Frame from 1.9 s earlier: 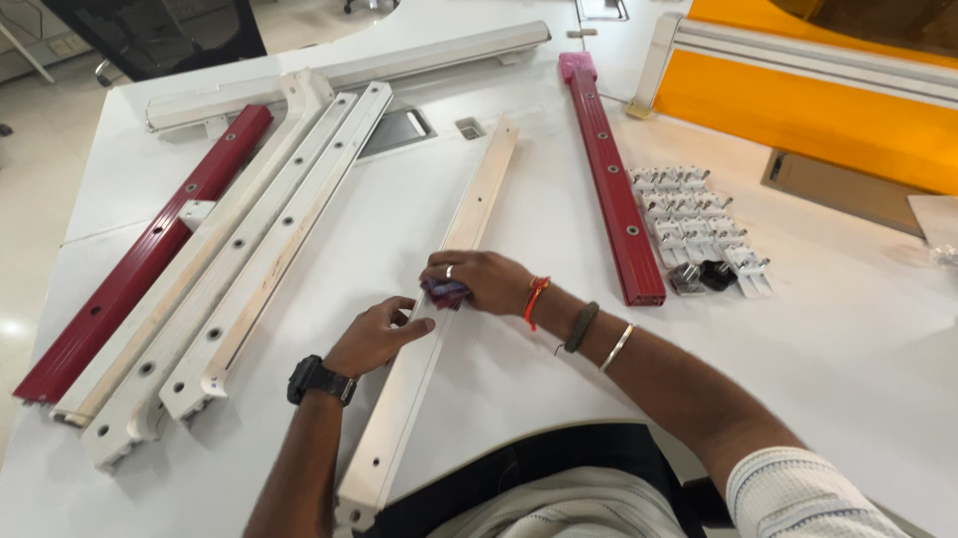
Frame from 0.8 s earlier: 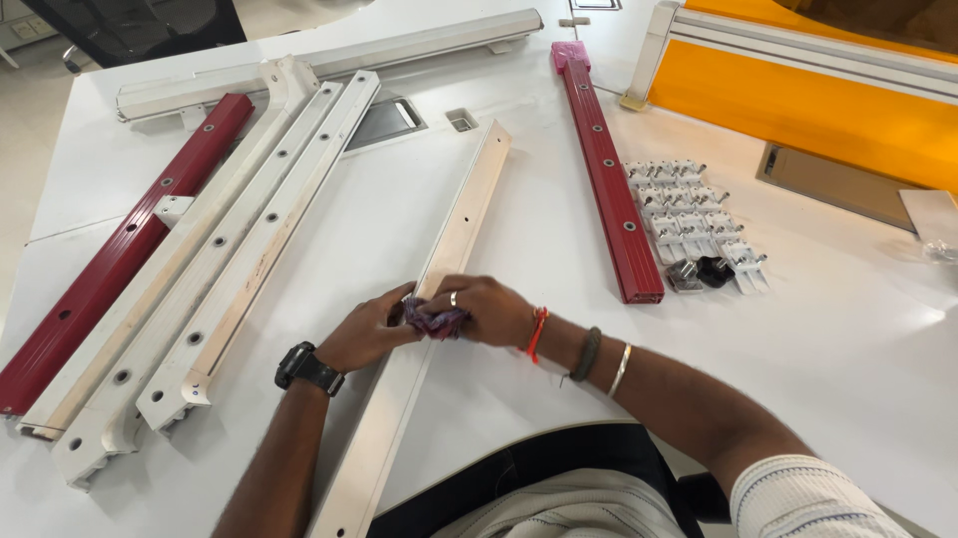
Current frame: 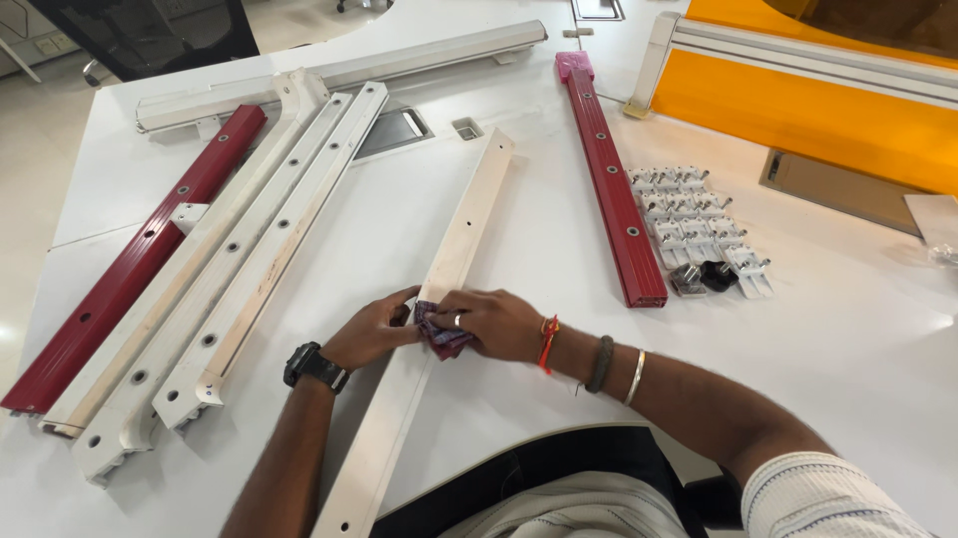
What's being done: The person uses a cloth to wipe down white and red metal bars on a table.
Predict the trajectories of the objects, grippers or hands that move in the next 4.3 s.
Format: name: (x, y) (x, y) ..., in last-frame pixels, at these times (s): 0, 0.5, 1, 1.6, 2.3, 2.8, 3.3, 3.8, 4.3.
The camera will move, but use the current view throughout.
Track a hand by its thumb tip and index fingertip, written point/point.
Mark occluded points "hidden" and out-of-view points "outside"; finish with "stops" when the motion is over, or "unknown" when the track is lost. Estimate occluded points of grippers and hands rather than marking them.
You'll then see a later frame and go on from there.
purple patterned cloth: (440, 330) (470, 228) (439, 285) (442, 308) (445, 324) (449, 327) (456, 260) (456, 265) (444, 318)
left hand: (425, 332)/(420, 289) (427, 333)/(424, 291) (427, 335)/(417, 290) (424, 314)/(418, 294) (436, 347)/(426, 269) (436, 335)/(427, 280) stops
right hand: (464, 341)/(428, 320) (489, 236)/(471, 210) (457, 308)/(424, 267) (458, 317)/(420, 290) (463, 331)/(426, 305) (462, 342)/(429, 312) (464, 282)/(450, 251) (469, 288)/(449, 239) (448, 356)/(428, 305)

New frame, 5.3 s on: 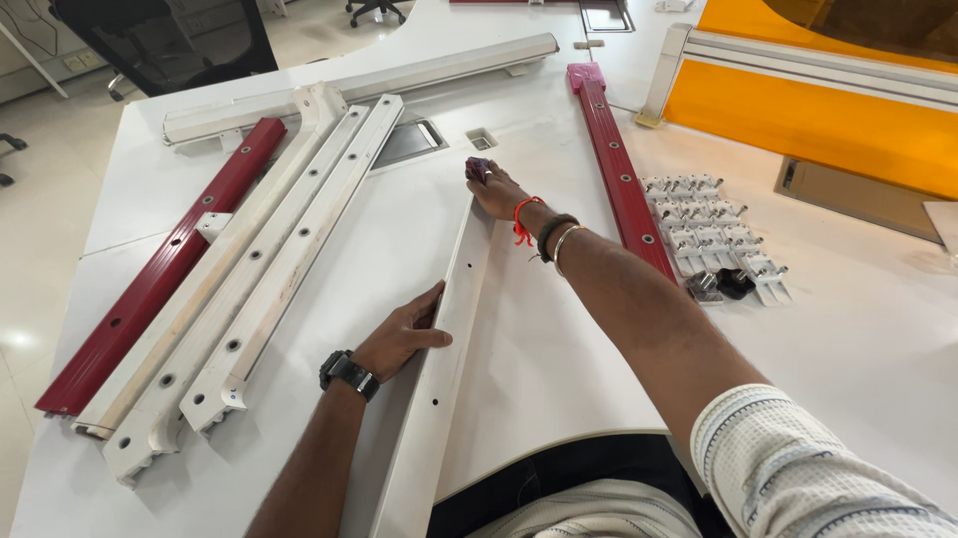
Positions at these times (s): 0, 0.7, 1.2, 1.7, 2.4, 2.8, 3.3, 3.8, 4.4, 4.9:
purple patterned cloth: (479, 170) (459, 276) (467, 229) (458, 246) (473, 197) (492, 175) (465, 266) (471, 243) (464, 307) (467, 256)
right hand: (470, 183)/(475, 173) (462, 305)/(458, 267) (467, 256)/(461, 237) (463, 277)/(456, 259) (473, 216)/(476, 196) (490, 192)/(497, 183) (468, 294)/(466, 267) (486, 263)/(472, 233) (472, 337)/(459, 304) (472, 254)/(454, 231)

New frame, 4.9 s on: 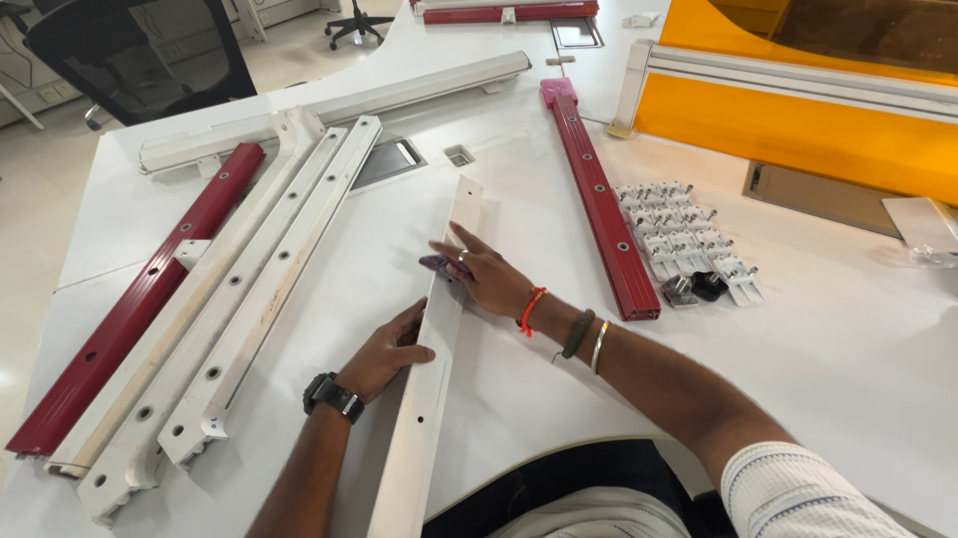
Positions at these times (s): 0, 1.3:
purple patterned cloth: (446, 269) (436, 297)
right hand: (450, 267)/(431, 245) (441, 332)/(424, 295)

